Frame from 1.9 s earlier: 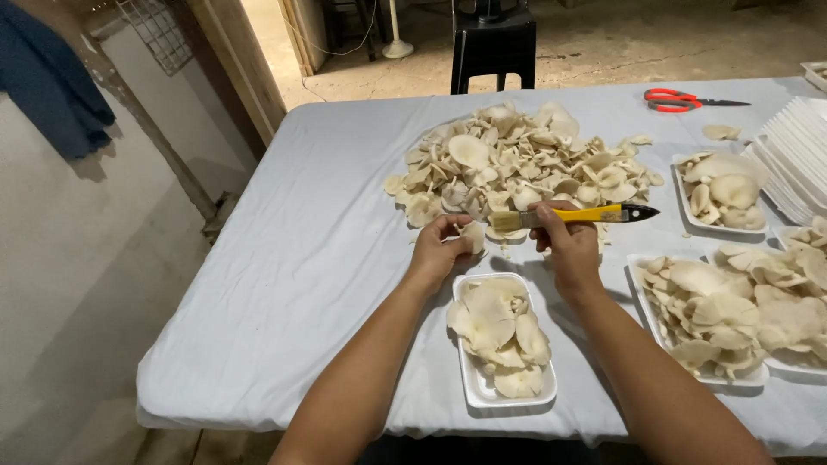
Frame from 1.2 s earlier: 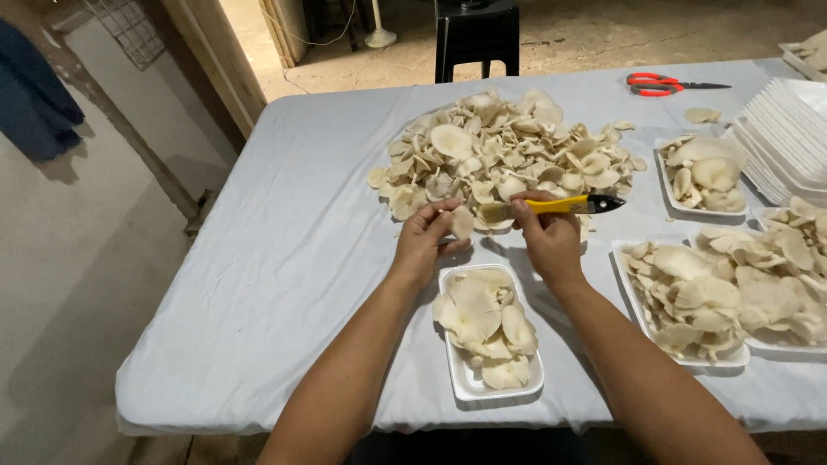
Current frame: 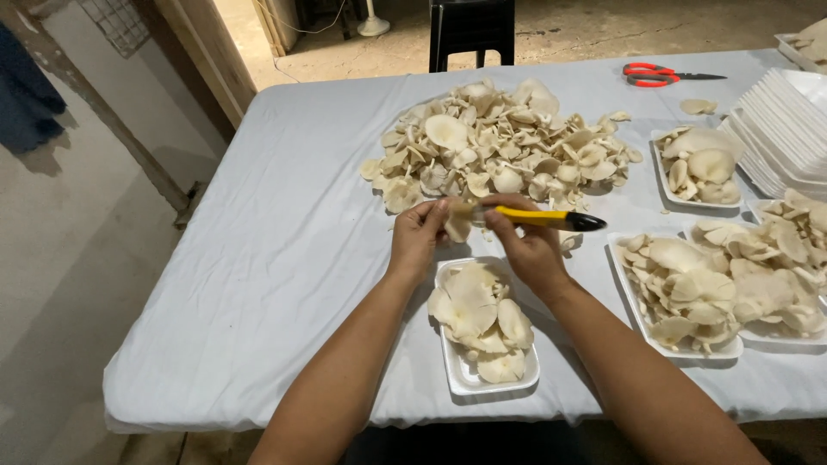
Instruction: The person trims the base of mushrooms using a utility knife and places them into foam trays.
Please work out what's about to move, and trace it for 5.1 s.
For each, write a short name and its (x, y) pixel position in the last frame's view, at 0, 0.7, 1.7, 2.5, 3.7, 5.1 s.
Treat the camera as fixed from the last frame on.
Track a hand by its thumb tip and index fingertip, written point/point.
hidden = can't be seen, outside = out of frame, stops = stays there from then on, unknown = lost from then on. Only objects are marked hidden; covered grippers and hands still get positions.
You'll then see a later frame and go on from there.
yellow-handled paintbrush: (527, 216) (509, 222) (512, 198) (507, 208) (511, 201) (537, 198)
small oyster mushroom: (457, 225) (445, 221) (470, 204) (475, 222) (470, 222) (466, 214)
left hand: (447, 201)/(454, 200) (433, 195)/(443, 193) (456, 208)/(457, 182) (459, 235)/(469, 193) (459, 202)/(470, 206) (454, 197)/(470, 200)
right hand: (481, 213)/(477, 204) (472, 223)/(465, 219) (493, 209)/(485, 208) (480, 218)/(483, 220) (478, 223)/(480, 216) (506, 196)/(499, 192)

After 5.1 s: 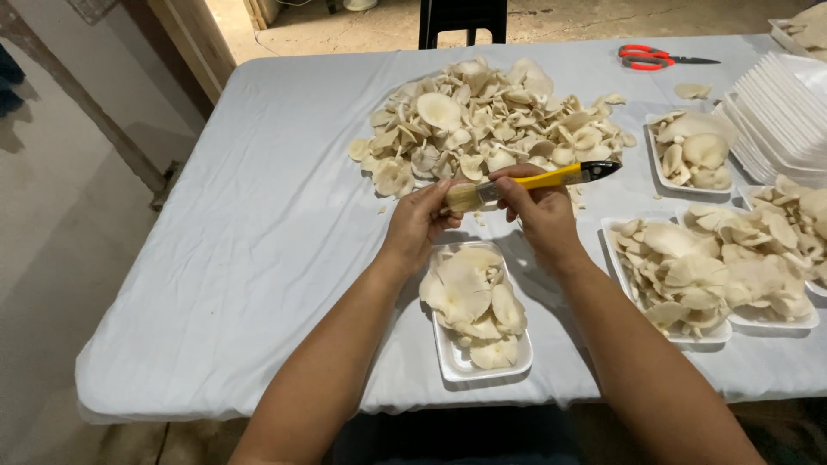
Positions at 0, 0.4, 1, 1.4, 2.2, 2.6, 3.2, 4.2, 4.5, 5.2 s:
yellow-handled paintbrush: (532, 182) (563, 176) (512, 197) (484, 215) (473, 219) (520, 192) (520, 193) stops
small oyster mushroom: (459, 198) (455, 191) (459, 195) (458, 204) (457, 206) (450, 188) (471, 194) (475, 194) (473, 189) (473, 187)
left hand: (447, 180)/(463, 183) (438, 179)/(451, 182) (449, 193)/(455, 183) (454, 201)/(463, 184) (448, 200)/(456, 180) (453, 194)/(445, 163) (474, 202)/(465, 195) (466, 198)/(456, 184) (476, 205)/(468, 196) (473, 205)/(466, 198)
right hand: (501, 180)/(493, 176) (527, 164)/(522, 159) (495, 194)/(487, 190) (489, 211)/(466, 209) (485, 217)/(472, 216) (479, 204)/(487, 190) (470, 218)/(475, 201) (480, 208)/(481, 201) stops

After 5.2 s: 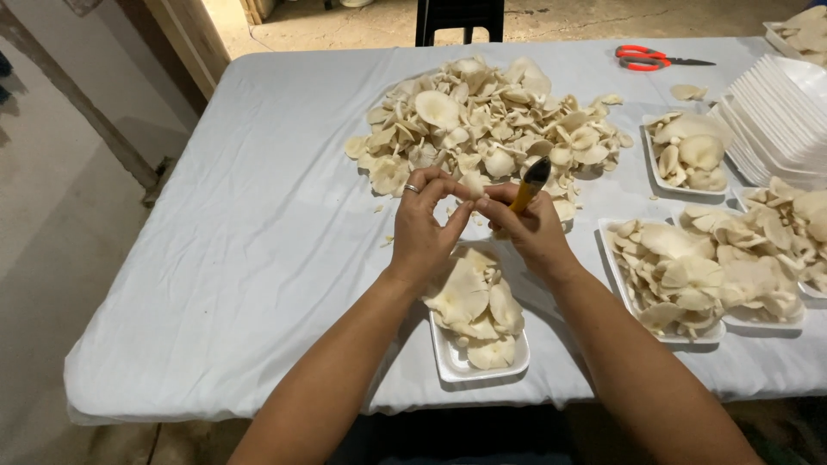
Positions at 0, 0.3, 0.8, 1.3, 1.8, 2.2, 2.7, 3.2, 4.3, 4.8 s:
yellow-handled paintbrush: (525, 196) (524, 195) (529, 193) (521, 197) (522, 197) (535, 189) (521, 196) (519, 198) (503, 218) (520, 203)
small oyster mushroom: (473, 186) (472, 186) (472, 184) (469, 189) (470, 189) (476, 188) (464, 194) (464, 197) (454, 207) (467, 201)
left hand: (473, 204)/(466, 197) (473, 203)/(463, 194) (473, 203)/(459, 196) (474, 206)/(462, 204) (468, 202)/(462, 199) (457, 200)/(441, 210) (476, 208)/(452, 165) (466, 202)/(450, 172) (459, 216)/(460, 220) (420, 166)/(446, 198)
right hand: (477, 204)/(475, 202) (477, 201)/(474, 198) (482, 196)/(480, 193) (477, 200)/(474, 196) (475, 201)/(474, 199) (486, 192)/(484, 190) (474, 203)/(471, 198) (470, 205)/(468, 202) (461, 213)/(458, 204) (478, 201)/(476, 196)

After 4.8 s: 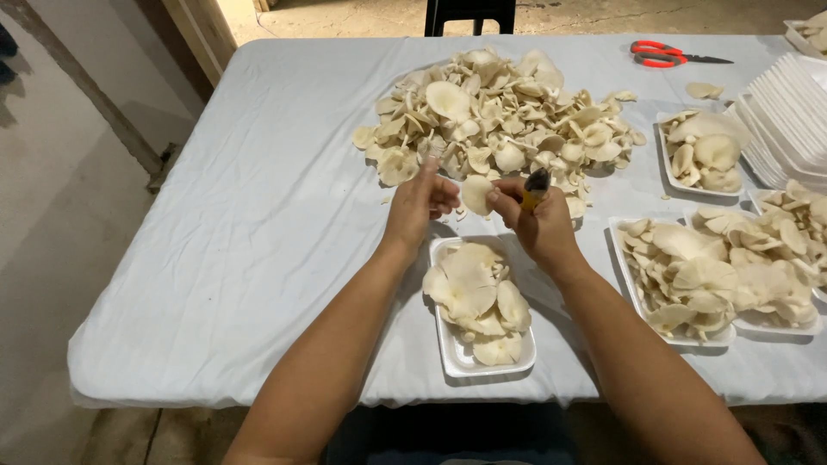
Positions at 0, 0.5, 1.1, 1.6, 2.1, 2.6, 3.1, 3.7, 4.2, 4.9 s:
yellow-handled paintbrush: (531, 199) (534, 196) (538, 194) (533, 196) (539, 191) (538, 192) (553, 183) (526, 204) (515, 208) (527, 58)
small oyster mushroom: (477, 195) (479, 195) (482, 190) (485, 190) (485, 192) (488, 194) (492, 190) (473, 204) (471, 210) (435, 193)
left hand: (431, 159)/(456, 192) (471, 194)/(464, 172) (458, 199)/(461, 173) (449, 187)/(449, 170) (479, 205)/(478, 199) (487, 211)/(480, 209) (458, 186)/(447, 192) (472, 219)/(470, 169) (473, 205)/(482, 186) (427, 193)/(431, 173)
right hand: (489, 195)/(486, 191) (492, 196)/(487, 191) (493, 193)/(491, 189) (498, 193)/(496, 188) (491, 195)/(489, 196) (485, 197)/(482, 191) (501, 190)/(498, 179) (479, 205)/(477, 189) (474, 208)/(473, 184) (517, 75)/(515, 71)

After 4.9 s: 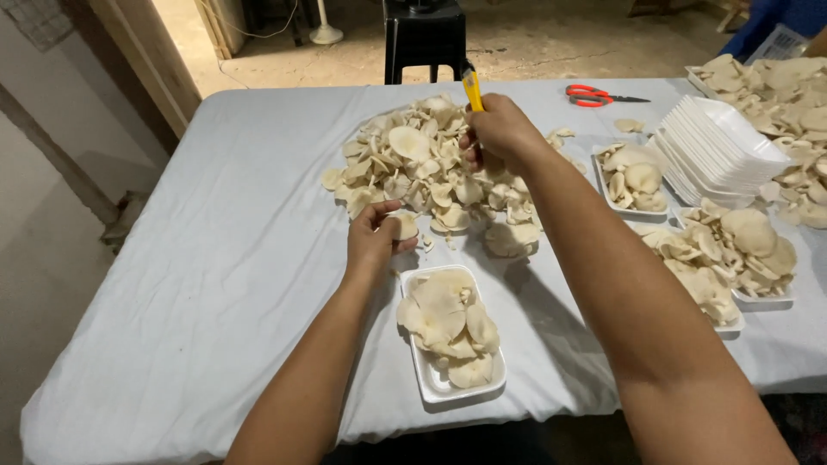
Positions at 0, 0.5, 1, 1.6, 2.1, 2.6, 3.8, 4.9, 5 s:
yellow-handled paintbrush: (476, 103) (482, 81) (485, 85) (486, 84) (507, 75) (566, 55) (509, 183) (517, 212) (513, 212)
left hand: (396, 226)/(399, 208) (409, 227)/(405, 202) (407, 224)/(402, 201) (405, 224)/(401, 201) (404, 226)/(399, 200) (403, 225)/(399, 199) (397, 220)/(401, 203) (414, 218)/(407, 192) (413, 219)/(408, 194)
right hand: (469, 118)/(467, 115) (485, 102)/(478, 98) (486, 103)/(477, 103) (493, 112)/(489, 102) (501, 87)/(498, 84) (560, 75)/(558, 72) (489, 186)/(496, 178) (484, 198)/(498, 200) (481, 200)/(494, 200)

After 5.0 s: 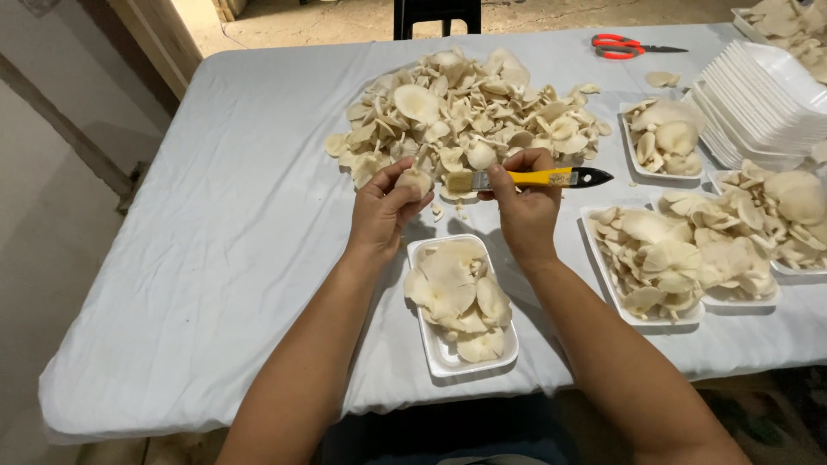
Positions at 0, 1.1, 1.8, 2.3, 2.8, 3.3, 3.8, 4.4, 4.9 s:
yellow-handled paintbrush: (529, 178) (517, 183) (496, 190) (518, 181) (519, 180) (519, 177) (525, 170) (487, 182) (497, 178)
small oyster mushroom: (413, 183) (420, 182) (428, 185) (432, 192) (424, 187) (421, 188) (427, 189) (449, 196) (456, 190)
left hand: (420, 187)/(413, 160) (413, 191)/(416, 165) (422, 198)/(428, 163) (421, 199)/(429, 168) (417, 197)/(419, 159) (418, 194)/(412, 161) (416, 184)/(416, 166) (435, 185)/(438, 178) (450, 197)/(446, 175)
right hand: (493, 165)/(508, 166) (478, 172)/(482, 164) (453, 188)/(452, 177) (479, 172)/(480, 161) (482, 170)/(482, 160) (484, 165)/(486, 156) (497, 157)/(489, 160) (450, 208)/(459, 207) (457, 197)/(466, 200)

